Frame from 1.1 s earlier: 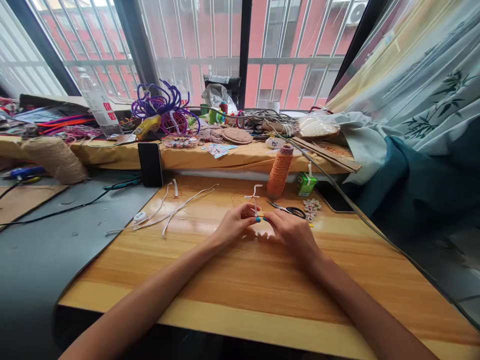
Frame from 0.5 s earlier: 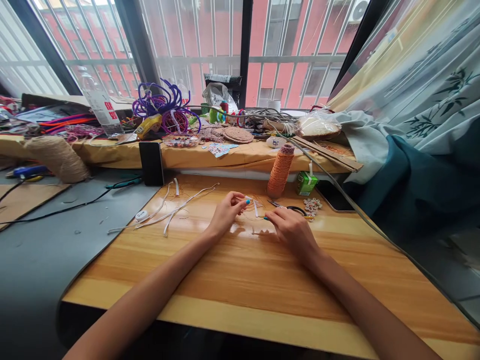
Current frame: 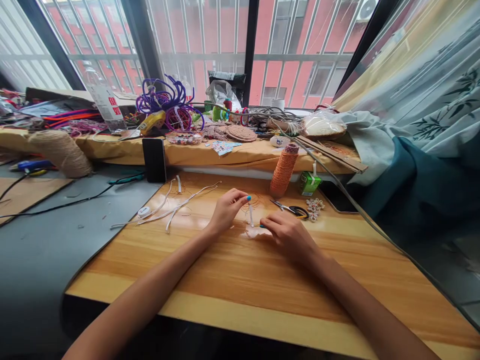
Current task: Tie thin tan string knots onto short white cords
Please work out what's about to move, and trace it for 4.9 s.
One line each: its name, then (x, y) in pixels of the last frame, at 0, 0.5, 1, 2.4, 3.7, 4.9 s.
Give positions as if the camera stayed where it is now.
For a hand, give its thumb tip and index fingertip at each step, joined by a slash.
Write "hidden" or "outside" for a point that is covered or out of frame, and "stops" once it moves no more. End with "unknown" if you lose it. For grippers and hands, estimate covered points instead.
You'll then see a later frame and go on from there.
short white cord: (251, 214) (248, 216) (249, 217) (248, 219) (246, 223) (244, 224)
thin tan string: (253, 204) (255, 207) (254, 208) (255, 209) (255, 212) (254, 214)
left hand: (249, 198)/(249, 201) (247, 199)/(249, 203) (248, 202)/(251, 205) (250, 205)/(253, 209) (253, 208)/(254, 212) (253, 210)/(253, 214)

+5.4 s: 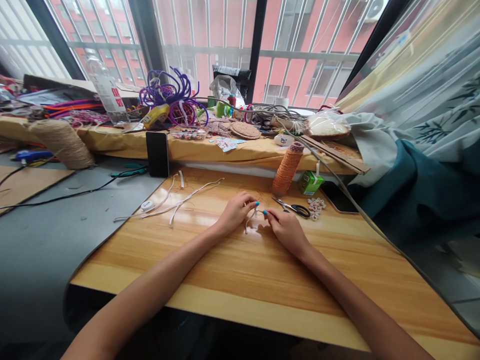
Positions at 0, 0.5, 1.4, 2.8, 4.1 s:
short white cord: (250, 218) (263, 215) (265, 205) stops
yellow tweezers: (263, 212) (270, 209) (287, 203) (279, 212) (273, 219)
thin tan string: (259, 208) (263, 205) (269, 200) (260, 198) (255, 199)
left hand: (256, 203)/(259, 204) (262, 212)/(264, 216) (263, 202)/(265, 215) (256, 200)/(253, 208) (270, 215)/(265, 224)
right hand: (267, 213)/(263, 220) (269, 216)/(264, 216) (281, 204)/(278, 210) (270, 212)/(270, 223) (263, 221)/(264, 232)

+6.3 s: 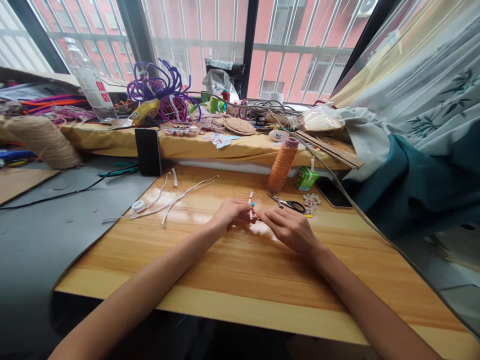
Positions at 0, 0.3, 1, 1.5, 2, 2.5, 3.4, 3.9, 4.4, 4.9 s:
short white cord: (251, 204) (251, 205) (253, 196) (264, 201) (270, 198) (271, 200) (265, 191) (264, 192) (267, 196) (270, 200)
yellow tweezers: (285, 214) (285, 214) (284, 213) hidden hidden hidden (266, 210) stops
left hand: (255, 207)/(256, 213) (255, 207)/(256, 212) (261, 210)/(258, 210) (264, 219)/(268, 216) (264, 220)/(270, 217) (262, 217)/(270, 210) (262, 211)/(265, 204) (261, 209)/(264, 205) (262, 208)/(263, 208) (262, 209)/(264, 209)
right hand: (267, 220)/(259, 215) (268, 219)/(258, 214) (265, 216)/(263, 218) (266, 218)/(266, 228) (265, 217)/(273, 229) (264, 210)/(266, 225) (270, 214)/(264, 210) (271, 211)/(270, 209) (274, 210)/(268, 212) (266, 209)/(265, 224)

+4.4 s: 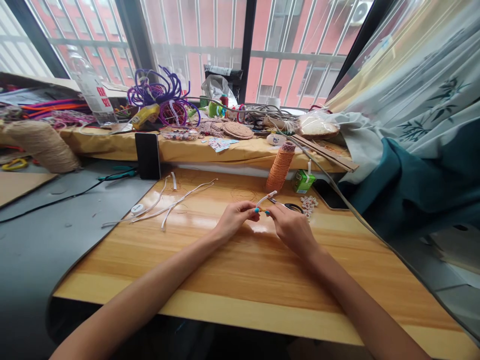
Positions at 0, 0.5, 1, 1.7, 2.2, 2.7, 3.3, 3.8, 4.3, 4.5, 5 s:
short white cord: (265, 199) (268, 203) (261, 211) (247, 212) (245, 213) (247, 214) (248, 212) (247, 212) (248, 215) stops
yellow tweezers: (264, 211) (264, 213) (260, 216) (255, 221) (256, 220) (255, 220) hidden hidden (254, 216) stops
left hand: (260, 211)/(262, 211) (260, 212)/(263, 212) (260, 211)/(267, 208) (247, 198)/(245, 201) (247, 201)/(246, 204) (250, 203)/(249, 207) (250, 203)/(248, 206) (250, 202)/(248, 206) (250, 203)/(249, 208) (251, 206)/(250, 209) (253, 207)/(252, 211)
right hand: (272, 213)/(267, 215) (265, 211)/(264, 226) (267, 222)/(262, 224) (264, 223)/(258, 224) (260, 227)/(255, 221) (264, 223)/(254, 220) (255, 218)/(252, 216) (256, 218)/(253, 218) (257, 220)/(255, 218) stops

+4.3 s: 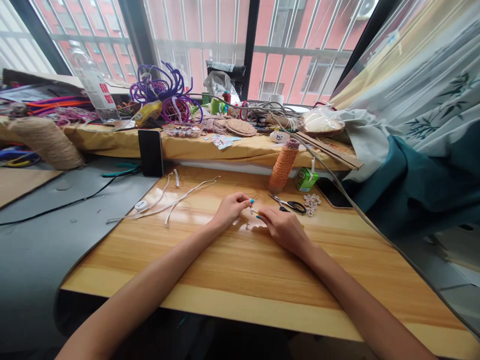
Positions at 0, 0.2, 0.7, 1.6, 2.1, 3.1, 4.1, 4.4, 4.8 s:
short white cord: (251, 212) (251, 214) (253, 215) (252, 214) (251, 212) (260, 211) (264, 203) stops
yellow tweezers: (257, 213) (257, 213) (259, 214) (260, 210) (260, 211) (265, 209) (274, 206) stops
left hand: (253, 201)/(252, 206) (254, 203)/(253, 207) (256, 205)/(255, 208) (255, 205)/(253, 208) (254, 203)/(251, 208) (259, 207)/(261, 212) (262, 205)/(263, 207) (262, 209)/(261, 212) (262, 203)/(262, 211)
right hand: (260, 217)/(257, 216) (264, 216)/(259, 216) (263, 216)/(259, 214) (267, 212)/(261, 210) (265, 215)/(260, 211) (271, 211)/(264, 210) (266, 208)/(264, 216) (266, 211)/(265, 215) (265, 210)/(266, 220)

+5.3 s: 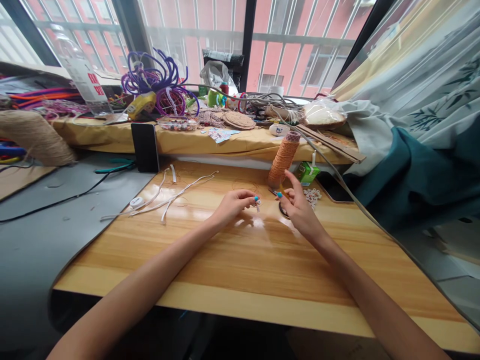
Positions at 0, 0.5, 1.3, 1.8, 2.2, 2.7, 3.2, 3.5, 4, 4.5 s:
short white cord: (258, 205) (255, 219) (258, 220) (260, 220) (260, 218) (263, 217) (262, 215) (262, 206) stops
yellow tweezers: (282, 190) (294, 204) (292, 205) (290, 206) (288, 207) (284, 211) (289, 220) (297, 220) (300, 219) (292, 227)
left hand: (259, 199)/(261, 201) (259, 208)/(261, 213) (256, 216)/(260, 217) (256, 217)/(261, 220) (256, 219)/(259, 221) (261, 220)/(260, 219) (260, 210)/(263, 208) (259, 206)/(260, 206) (261, 205)/(259, 204) (260, 208)/(259, 209)
right hand: (279, 196)/(277, 180) (279, 198)/(276, 187) (270, 206)/(269, 204) (269, 210)/(267, 207) (267, 210)/(265, 209) (266, 212)/(263, 210) (267, 215)/(268, 219) (271, 208)/(272, 205) (274, 206)/(276, 198) (268, 210)/(266, 205)

